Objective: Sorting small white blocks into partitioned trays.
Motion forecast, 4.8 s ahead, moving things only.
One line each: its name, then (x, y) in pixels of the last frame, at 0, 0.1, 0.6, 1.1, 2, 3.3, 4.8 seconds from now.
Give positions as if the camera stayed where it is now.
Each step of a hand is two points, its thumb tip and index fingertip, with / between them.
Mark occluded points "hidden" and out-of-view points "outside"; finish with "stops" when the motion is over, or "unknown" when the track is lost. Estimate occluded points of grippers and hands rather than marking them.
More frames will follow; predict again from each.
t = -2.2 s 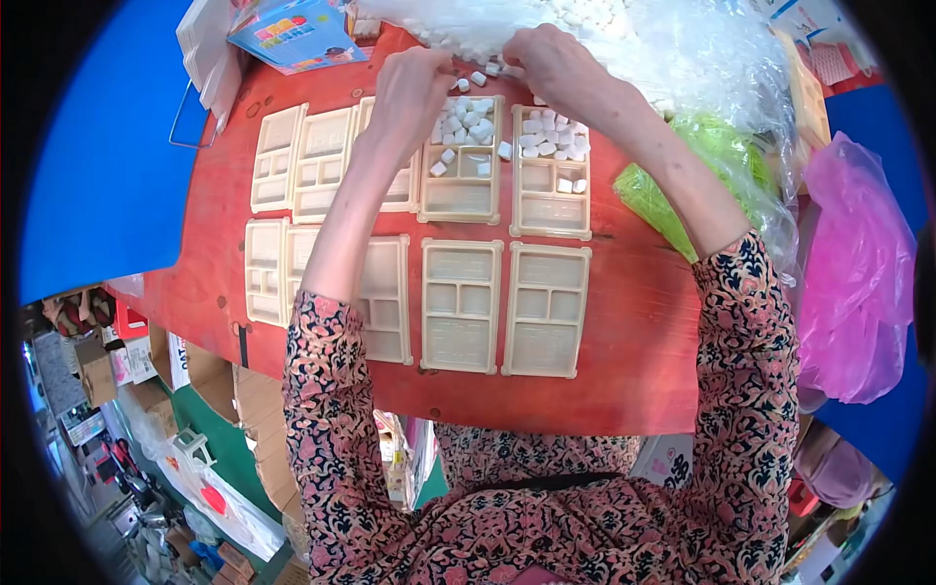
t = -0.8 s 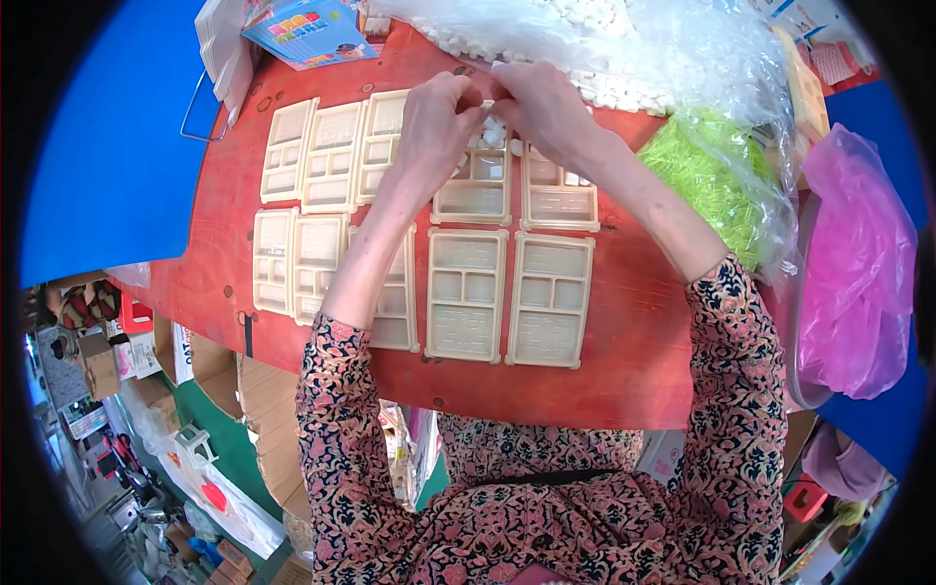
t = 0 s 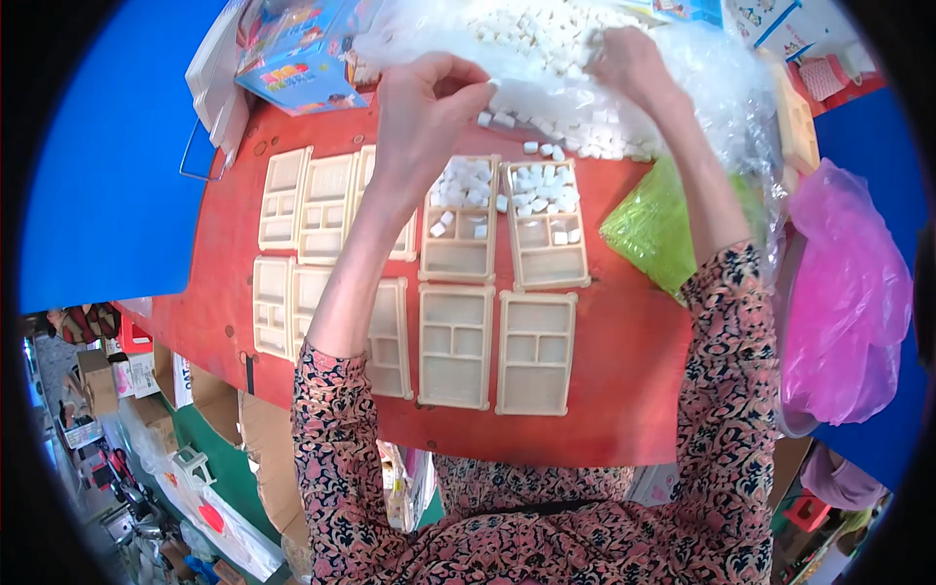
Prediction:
handful of small white blocks: hidden hidden (569, 45) (565, 17) (540, 44) (341, 194) (327, 205)
left hand: (499, 83)/(495, 80) (525, 33)/(517, 29) (562, 61)/(559, 23) (568, 19)/(564, 12) (549, 42)/(535, 30) (343, 207)/(340, 195) (328, 216)/(328, 203)
right hand: (609, 57)/(614, 41) (593, 67)/(599, 49) (584, 57)/(573, 31) (576, 29)/(576, 19) (531, 43)/(546, 27) (357, 193)/(347, 182) (341, 209)/(329, 200)

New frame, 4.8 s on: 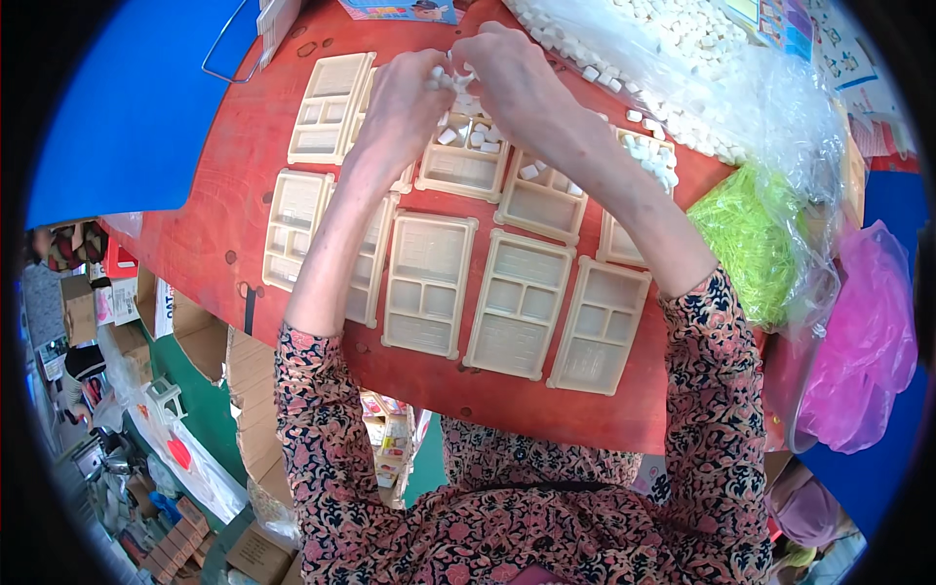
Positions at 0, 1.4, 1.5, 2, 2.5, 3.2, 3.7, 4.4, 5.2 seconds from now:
handful of small white blocks: (452, 79) (347, 85) (342, 84) (341, 79) (339, 81) (335, 50) (272, 66) (261, 91) hidden
clear plastic bag of white blocks: (665, 51) (665, 51) (665, 51) (665, 51) (665, 51) (665, 51) (665, 51) (665, 51) (616, 25)
left hand: (449, 93)/(449, 79) (340, 102)/(336, 81) (335, 101)/(330, 85) (322, 105)/(318, 88) (321, 94)/(323, 81) (294, 88)/(299, 85) (250, 48)/(270, 47) (232, 100)/(235, 90) (366, 113)/(343, 61)
right hand: (474, 89)/(461, 72) (354, 95)/(343, 73) (347, 94)/(333, 67) (350, 73)/(340, 57) (348, 79)/(339, 74) (318, 66)/(320, 56) (266, 48)/(270, 45) (251, 79)/(251, 70) outside

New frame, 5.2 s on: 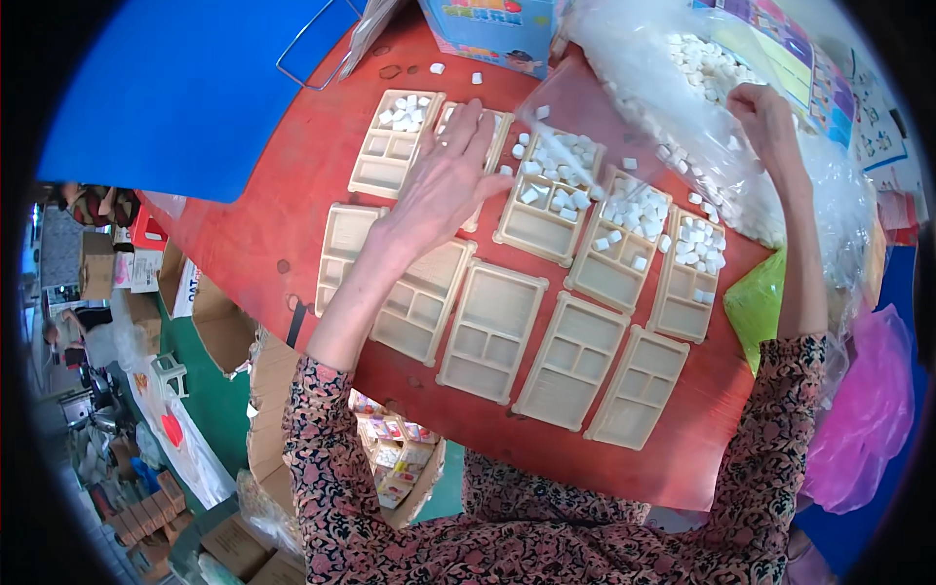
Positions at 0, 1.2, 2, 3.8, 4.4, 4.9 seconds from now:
clear plastic bag of white blocks: (684, 99) (718, 89) (703, 103) stops
left hand: (500, 175)/(480, 114) (535, 194)/(496, 103) (537, 183)/(506, 106) (692, 96)/(704, 106) (589, 131)/(585, 128) (537, 156)/(534, 146)
right hand: (736, 98)/(733, 95) outside (771, 133)/(769, 126) (721, 124)/(712, 117) (712, 188)/(705, 178) (620, 136)/(619, 127)

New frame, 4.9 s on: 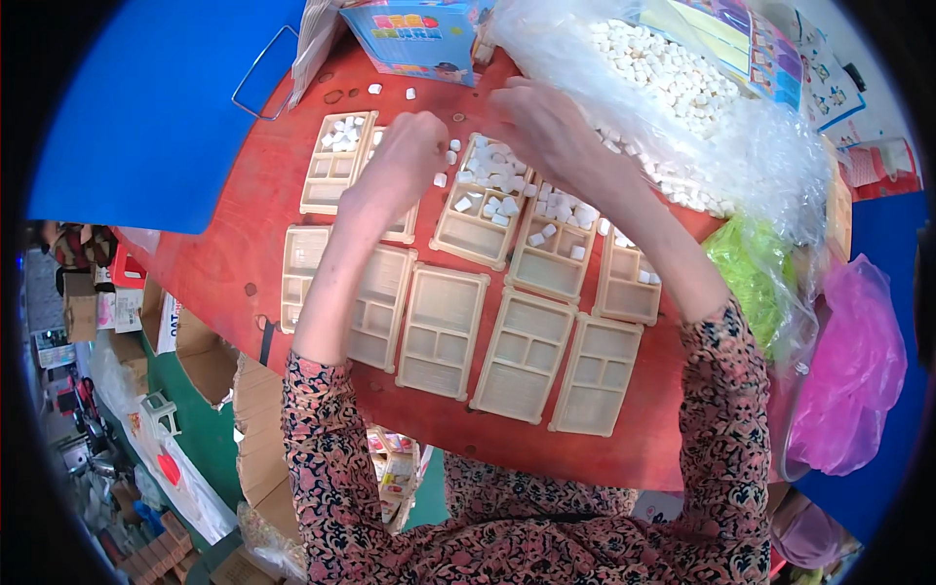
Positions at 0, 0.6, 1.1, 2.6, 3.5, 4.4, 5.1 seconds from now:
left hand: (443, 158)/(442, 149) (420, 167)/(430, 158) (374, 144)/(386, 140) (293, 124)/(295, 118) (300, 145)/(299, 140) (295, 138)/(296, 132) (322, 128)/(324, 120)
right hand: (513, 126)/(510, 118) (438, 151)/(430, 142) (400, 156)/(406, 144) (348, 87)/(340, 85) (328, 121)/(332, 110) (310, 124)/(318, 116) (379, 123)/(385, 120)

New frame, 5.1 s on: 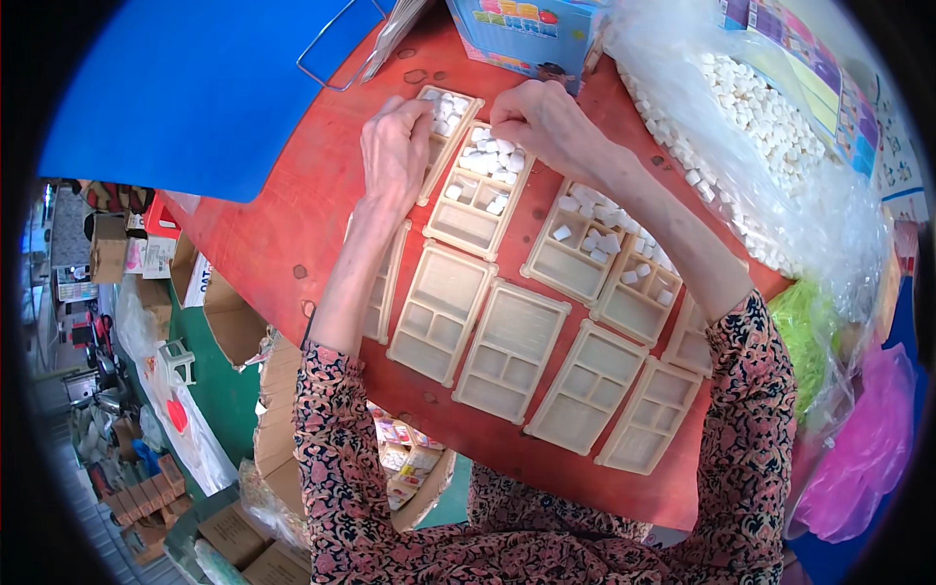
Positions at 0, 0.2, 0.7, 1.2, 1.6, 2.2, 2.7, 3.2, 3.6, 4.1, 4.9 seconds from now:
handful of small white blocks: hidden hidden hidden hidden hidden hidden hidden hidden (838, 177) (856, 212) (711, 355)
left hand: (426, 119)/(429, 109) (440, 121)/(445, 110) (527, 207)/(508, 153) (545, 236)/(507, 156) (553, 246)/(521, 163) (613, 238)/(588, 155) (620, 262)/(605, 170) (710, 280)/(706, 220) (716, 271)/(709, 216) (662, 295)/(655, 255) (553, 416)/(555, 396)
right hand: (503, 129)/(509, 127) (510, 130)/(516, 126) (528, 145)/(529, 141) (533, 159)/(535, 158) (593, 154)/(590, 147) (806, 170)/(810, 173) (786, 161)/(801, 144) (804, 169)/(812, 170) (830, 157)/(823, 153) (858, 179)/(841, 177) (701, 314)/(683, 328)

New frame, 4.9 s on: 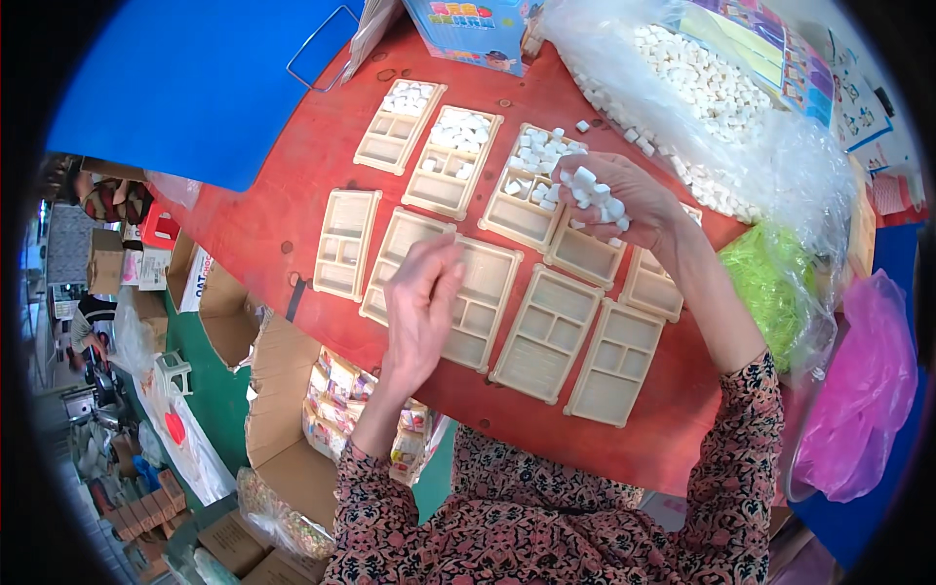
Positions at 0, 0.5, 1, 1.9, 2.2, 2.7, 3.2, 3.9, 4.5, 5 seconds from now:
handful of small white blocks: (594, 197) (614, 249) (659, 304) (660, 346) (664, 344) (666, 345) (709, 325) (706, 319) (699, 311) (722, 314)
beige partitioned tray: (614, 363) (614, 363) (622, 365) (624, 359) (626, 359) (627, 359) (637, 359) (642, 364) (648, 365) (654, 365)
beige partitioned tray: (547, 333) (547, 333) (547, 333) (547, 333) (547, 333) (547, 333) (547, 333) (561, 322) (590, 330) (590, 330)
left hand: (459, 264)/(460, 249) (573, 354)/(576, 338) (608, 410)/(621, 394) (617, 422)/(624, 401) (622, 417)/(623, 399) (621, 417)/(621, 399) (635, 400)/(642, 377) (656, 381)/(665, 324) stops
right hand: (566, 156)/(560, 177) (590, 206)/(583, 228) (648, 263)/(636, 279) (650, 351)/(659, 328) (651, 346)/(659, 327) (663, 343)/(661, 326) (697, 327)/(692, 306) (696, 317)/(690, 301) (684, 311)/(681, 294) (708, 310)/(706, 294)

